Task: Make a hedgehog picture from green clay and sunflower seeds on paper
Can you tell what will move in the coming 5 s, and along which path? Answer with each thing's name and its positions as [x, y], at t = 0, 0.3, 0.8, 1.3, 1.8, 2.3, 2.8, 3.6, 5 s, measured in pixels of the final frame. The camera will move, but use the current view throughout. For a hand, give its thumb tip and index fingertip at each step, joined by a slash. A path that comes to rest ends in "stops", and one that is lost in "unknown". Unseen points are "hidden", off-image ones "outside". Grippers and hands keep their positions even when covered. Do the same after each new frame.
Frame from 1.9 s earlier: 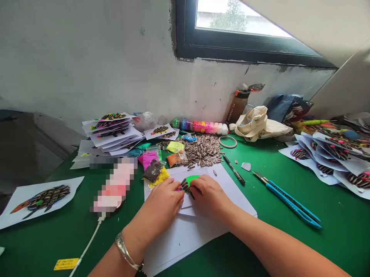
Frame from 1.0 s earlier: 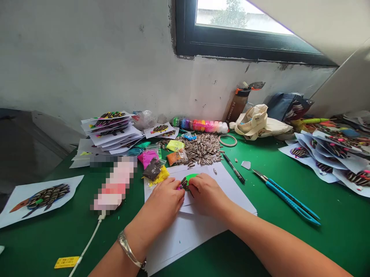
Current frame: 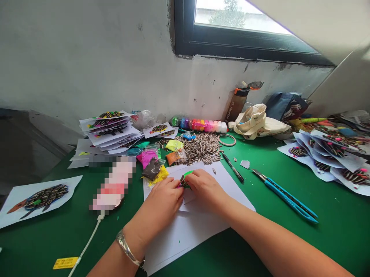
left hand: [183, 196]/[184, 199] [183, 195]/[184, 197] [184, 194]/[184, 199] [182, 193]/[184, 193] [182, 192]/[185, 191] [181, 193]/[184, 191] [180, 193]/[181, 195] [179, 191]/[182, 190] [179, 190]/[180, 193]
right hand: [189, 182]/[188, 186] [189, 181]/[187, 187] [188, 183]/[186, 187] [194, 181]/[192, 187] [193, 182]/[193, 189] [191, 182]/[187, 186] [189, 180]/[185, 183] [192, 179]/[187, 181] [186, 191]/[180, 189]

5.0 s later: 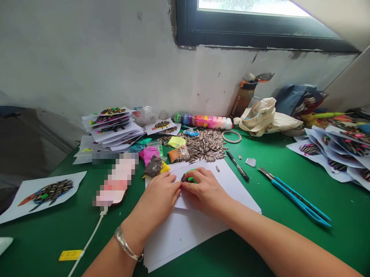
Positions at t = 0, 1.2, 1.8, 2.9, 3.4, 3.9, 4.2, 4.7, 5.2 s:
striped sunflower seed: hidden hidden hidden [200, 146] [208, 149] [188, 171] stops
left hand: [180, 188]/[181, 191] [183, 183]/[182, 178] [184, 193]/[182, 184] [180, 195]/[184, 176] [181, 196]/[184, 179] [181, 195]/[183, 179] [185, 195]/[185, 180] stops
right hand: [187, 188]/[181, 187] [204, 174]/[200, 179] [194, 160]/[193, 164] [202, 146]/[201, 148] [209, 150]/[206, 151] [192, 169]/[188, 172] [189, 171]/[185, 174] [189, 172]/[188, 178] [192, 171]/[191, 176]

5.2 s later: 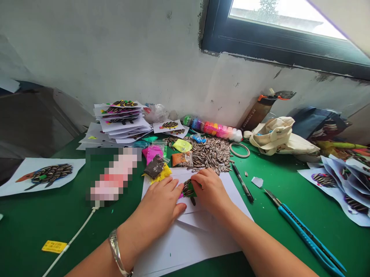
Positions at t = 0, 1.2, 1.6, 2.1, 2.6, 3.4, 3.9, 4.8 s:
striped sunflower seed: hidden [214, 157] [192, 175] [190, 179] [189, 180] [190, 180] [190, 181] hidden
right hand: [194, 179]/[192, 184] [217, 160]/[212, 157] [198, 179]/[191, 179] [196, 181]/[190, 183] [195, 179]/[194, 187] [198, 182]/[197, 191] [198, 180]/[197, 188] [206, 171]/[204, 171]

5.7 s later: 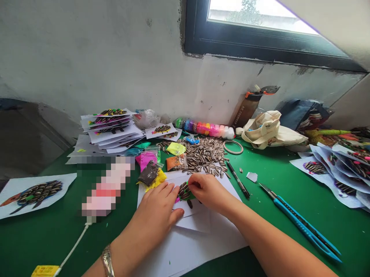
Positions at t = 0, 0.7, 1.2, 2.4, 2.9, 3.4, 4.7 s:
right hand: [194, 186]/[190, 191] [197, 187]/[195, 194] [194, 188]/[193, 197] [193, 186]/[192, 192] [200, 174]/[199, 181] [198, 170]/[197, 172] [201, 169]/[197, 170]

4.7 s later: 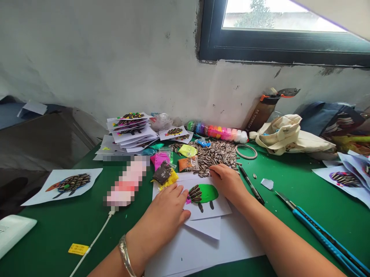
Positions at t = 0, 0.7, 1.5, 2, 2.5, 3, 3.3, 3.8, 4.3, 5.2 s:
striped sunflower seed: hidden [210, 166] [214, 164] [213, 166] [210, 166] [212, 181] [209, 187] stops
left hand: [187, 212]/[190, 196] [187, 210]/[191, 195] [186, 208]/[189, 190] [186, 202]/[188, 193] [185, 195]/[187, 196] stops
right hand: [212, 171]/[208, 172] [213, 169]/[209, 166] [216, 168]/[211, 164] [214, 168]/[209, 165] [214, 168]/[208, 166] [215, 183]/[209, 181] [212, 189]/[206, 189] stops

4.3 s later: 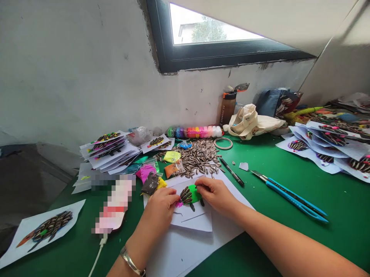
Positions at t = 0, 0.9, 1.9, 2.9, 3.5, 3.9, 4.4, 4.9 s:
striped sunflower seed: [196, 185] [196, 186] [196, 186] [196, 193] [198, 198] [195, 197] [194, 197] [196, 199]
left hand: [176, 199]/[183, 199] [176, 199]/[180, 200] [177, 196]/[180, 196] [185, 211]/[184, 194] stops
right hand: [200, 187]/[194, 190] [200, 188]/[194, 191] [200, 188]/[195, 190] [201, 193]/[196, 195] [200, 196]/[199, 202] [198, 196]/[197, 199] [196, 195]/[196, 200] [201, 196]/[200, 199]

